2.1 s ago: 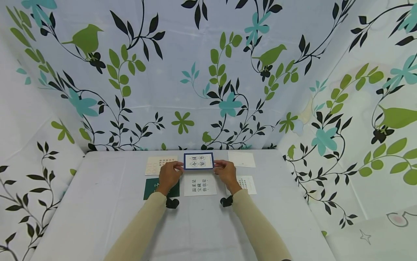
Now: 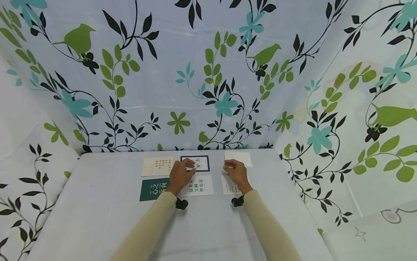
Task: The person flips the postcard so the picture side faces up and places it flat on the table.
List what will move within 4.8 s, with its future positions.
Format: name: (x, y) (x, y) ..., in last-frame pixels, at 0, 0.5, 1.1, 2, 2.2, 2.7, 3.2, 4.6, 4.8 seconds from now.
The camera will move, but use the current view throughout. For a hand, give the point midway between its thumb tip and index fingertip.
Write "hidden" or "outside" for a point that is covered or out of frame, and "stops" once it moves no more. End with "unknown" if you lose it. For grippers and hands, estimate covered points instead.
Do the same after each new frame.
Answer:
left hand: (192, 166) (201, 167) (210, 167) (218, 167) (220, 166) (223, 167) (224, 166) (218, 163) (219, 161)
right hand: (221, 164) (228, 163) (237, 161) (246, 162) stops

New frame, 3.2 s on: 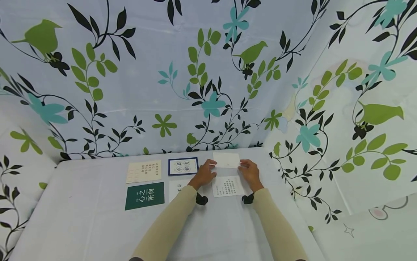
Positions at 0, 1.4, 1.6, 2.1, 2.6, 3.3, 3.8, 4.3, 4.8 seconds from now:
left hand: (213, 168) (208, 165) (208, 163) (205, 163) (205, 163) (205, 162) (203, 162) stops

